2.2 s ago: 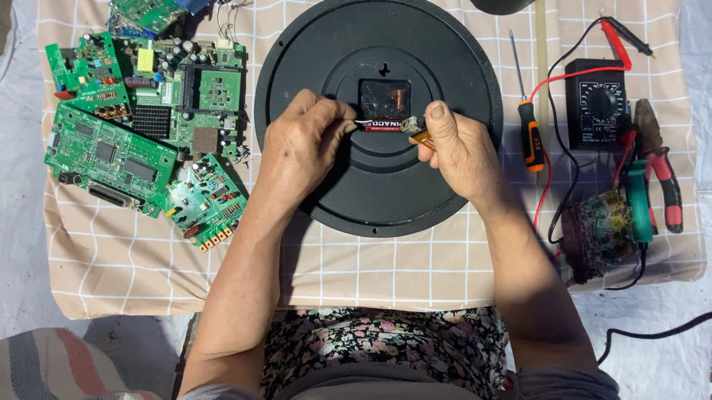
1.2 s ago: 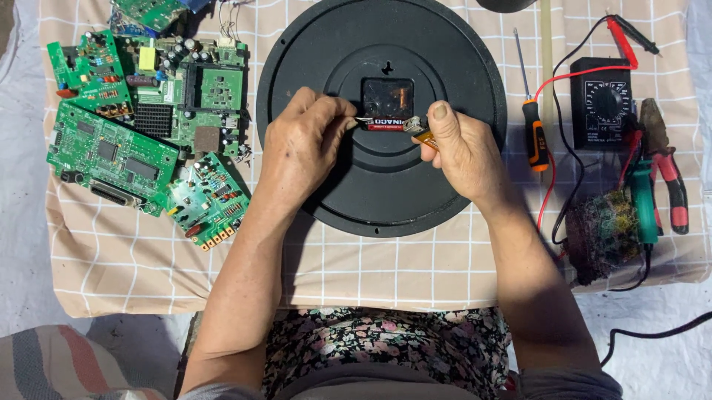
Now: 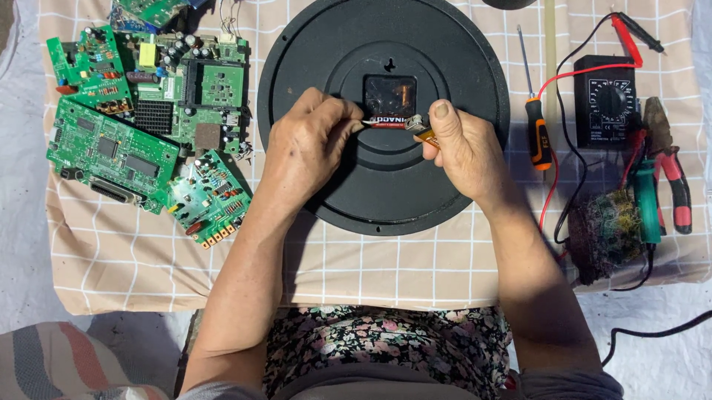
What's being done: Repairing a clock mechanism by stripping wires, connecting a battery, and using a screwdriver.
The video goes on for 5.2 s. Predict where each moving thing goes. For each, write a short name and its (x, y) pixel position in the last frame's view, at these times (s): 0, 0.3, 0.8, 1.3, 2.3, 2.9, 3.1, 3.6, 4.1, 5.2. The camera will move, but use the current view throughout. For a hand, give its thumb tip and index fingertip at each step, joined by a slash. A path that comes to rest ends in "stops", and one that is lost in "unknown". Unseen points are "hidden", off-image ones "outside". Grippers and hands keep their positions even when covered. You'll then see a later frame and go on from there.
orange lighter: (425, 133) (425, 133) (424, 133) (423, 133) (433, 133) (436, 122) (436, 122) (432, 123) (429, 122) (461, 124)
short white wire: (366, 122) (365, 119) (365, 117) (371, 120) (395, 119) (379, 115) (377, 119) (375, 117) (378, 113) (399, 124)
left hand: (356, 120)/(356, 121) (354, 119)/(355, 121) (355, 116)/(355, 117) (365, 115)/(365, 117) (383, 119)/(386, 107) (371, 113)/(370, 107) (366, 115)/(368, 113) (363, 114)/(366, 113) (368, 112)/(369, 109) (383, 132)/(385, 121)
right hand: (440, 100)/(423, 152) (442, 99)/(422, 151) (440, 99)/(423, 152) (440, 99)/(422, 152) (441, 101)/(423, 144) (456, 91)/(428, 129) (457, 90)/(427, 127) (453, 92)/(424, 130) (446, 97)/(423, 130) (428, 124)/(429, 126)

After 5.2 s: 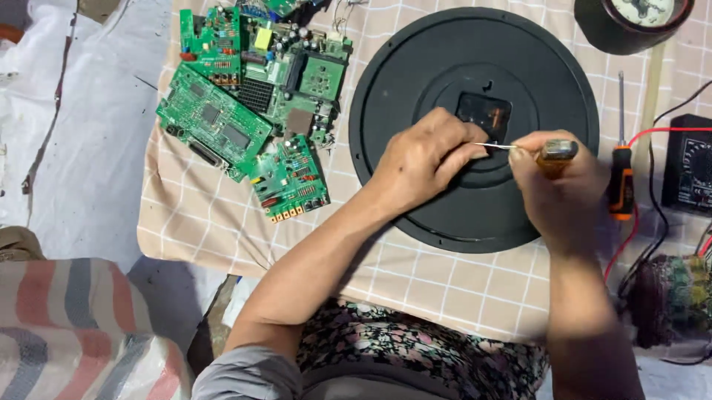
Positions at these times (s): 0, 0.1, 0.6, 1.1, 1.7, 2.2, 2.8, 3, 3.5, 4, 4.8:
orange lighter: (555, 158) (549, 158) (546, 157) (549, 152) (564, 147) (614, 129) (597, 123) (592, 121) (577, 118) (575, 122) (589, 128)
short white wire: (493, 146) (492, 143) (499, 147) (489, 147) (501, 138) (447, 53) (283, 97) (250, 140) (247, 169) (244, 116) hidden
left hand: (479, 149)/(483, 139) (478, 147)/(479, 137) (489, 149)/(485, 147) (486, 148)/(485, 144) (483, 141)/(480, 138) (413, 73)/(411, 72) (252, 120)/(252, 122) (225, 159)/(224, 163) (230, 182)/(228, 185) (229, 126)/(226, 127) (254, 108)/(234, 98)
right hand: (520, 151)/(520, 153) (516, 150)/(517, 152) (521, 152)/(517, 143) (510, 153)/(512, 146) (532, 140)/(538, 135) (580, 111)/(591, 121) (569, 110)/(576, 117) (565, 110)/(575, 116) (554, 111)/(569, 120) (552, 114)/(567, 120) (558, 120)/(570, 127)

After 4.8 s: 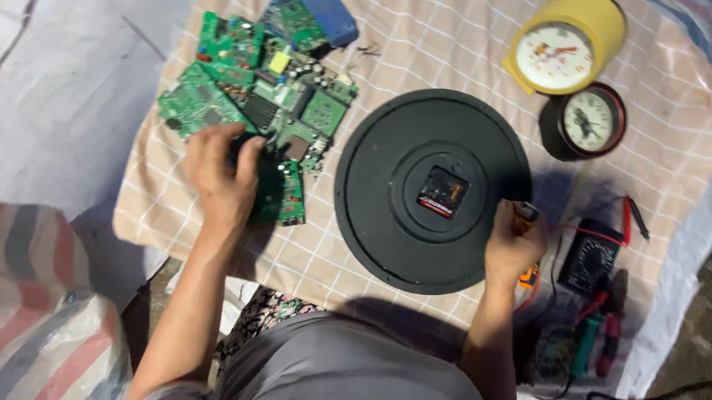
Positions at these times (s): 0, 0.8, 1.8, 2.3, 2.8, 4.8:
orange lighter: (524, 218) (542, 220) (521, 248) (524, 276) (513, 297) (510, 295)
left hand: (262, 140)/(247, 129) (360, 181)/(337, 147) (356, 206)/(340, 171) (348, 248)/(340, 218) (343, 250)/(339, 225) outside
right hand: (504, 204)/(511, 213) (525, 203)/(535, 206) (507, 233)/(511, 236) (515, 257)/(521, 258) (505, 300)/(521, 293) (528, 316)/(533, 310)

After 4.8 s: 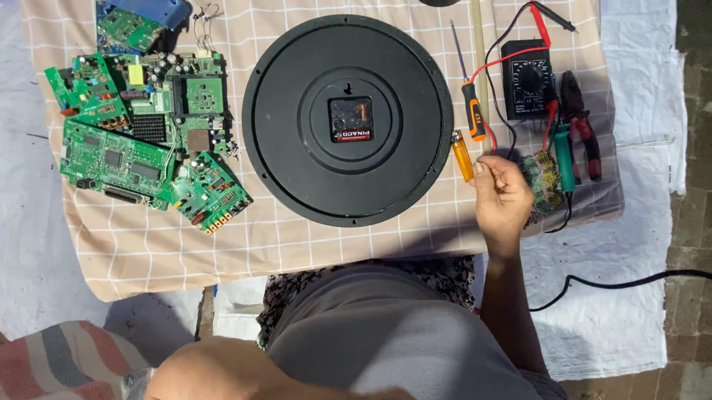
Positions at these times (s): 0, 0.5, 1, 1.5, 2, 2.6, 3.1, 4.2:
orange and black screwdriver: (471, 98) (471, 98) (471, 98) (473, 106) (529, 117) (441, 220) (382, 225) (469, 130)
left hand: outside (347, 312)/(390, 317) (296, 337)/(303, 326) (289, 340)/(302, 338) (293, 319)/(310, 306) (350, 237)/(356, 224) (316, 212)/(317, 205) (344, 199)/(342, 198)
right hand: (481, 166)/(482, 158) (506, 168)/(507, 163) (474, 142)/(490, 132) (475, 138)/(484, 141) (541, 142)/(557, 136) (503, 219)/(504, 198) (421, 240)/(417, 215) (484, 160)/(495, 153)

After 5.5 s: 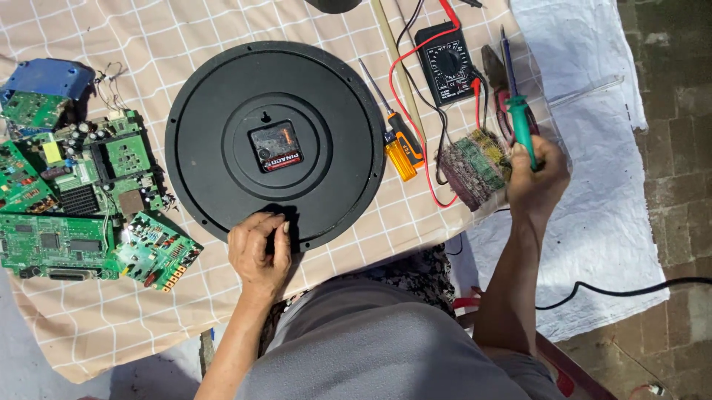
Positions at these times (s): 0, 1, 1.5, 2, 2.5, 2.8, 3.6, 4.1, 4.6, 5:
green-handled soldering iron: (518, 116) (338, 241) (324, 268) (336, 257) (339, 225) (353, 202) (393, 175) (371, 173) stops
multicolored scouring sponge: (476, 168) (476, 168) (390, 210) (486, 163) (384, 166) stops
left hand: (284, 221)/(283, 220) (317, 228)/(333, 215) (298, 255)/(317, 246) (312, 243)/(328, 238) (305, 207)/(325, 195) (322, 211)/(327, 189) (265, 168)/(242, 125) stops
right hand: (513, 143)/(526, 143) (392, 250)/(383, 236) (394, 221)/(387, 213) (514, 172)/(517, 162) (347, 243)/(350, 207) (363, 207)/(349, 208) (396, 172)/(399, 179) (372, 175)/(383, 166) (367, 174)/(378, 164) (366, 174)/(376, 162)

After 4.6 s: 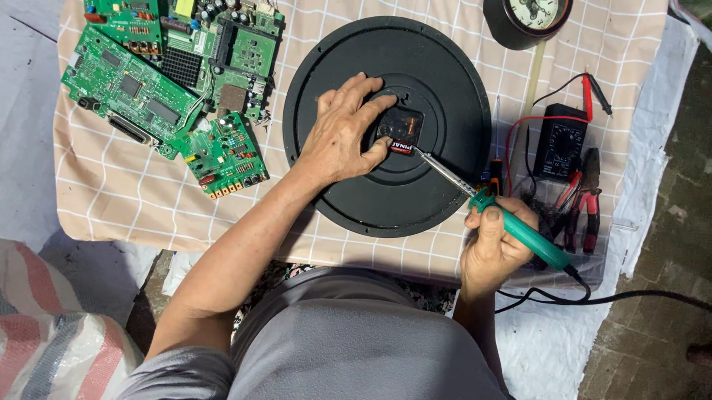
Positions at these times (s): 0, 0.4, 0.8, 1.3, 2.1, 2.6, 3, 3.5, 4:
right hand: (493, 210)/(500, 205) (491, 209)/(497, 202) (490, 209)/(497, 202) (482, 209)/(489, 204) (486, 209)/(495, 202) (483, 207)/(491, 200) (481, 205)/(491, 198) (479, 205)/(487, 198) (489, 212)/(497, 204)

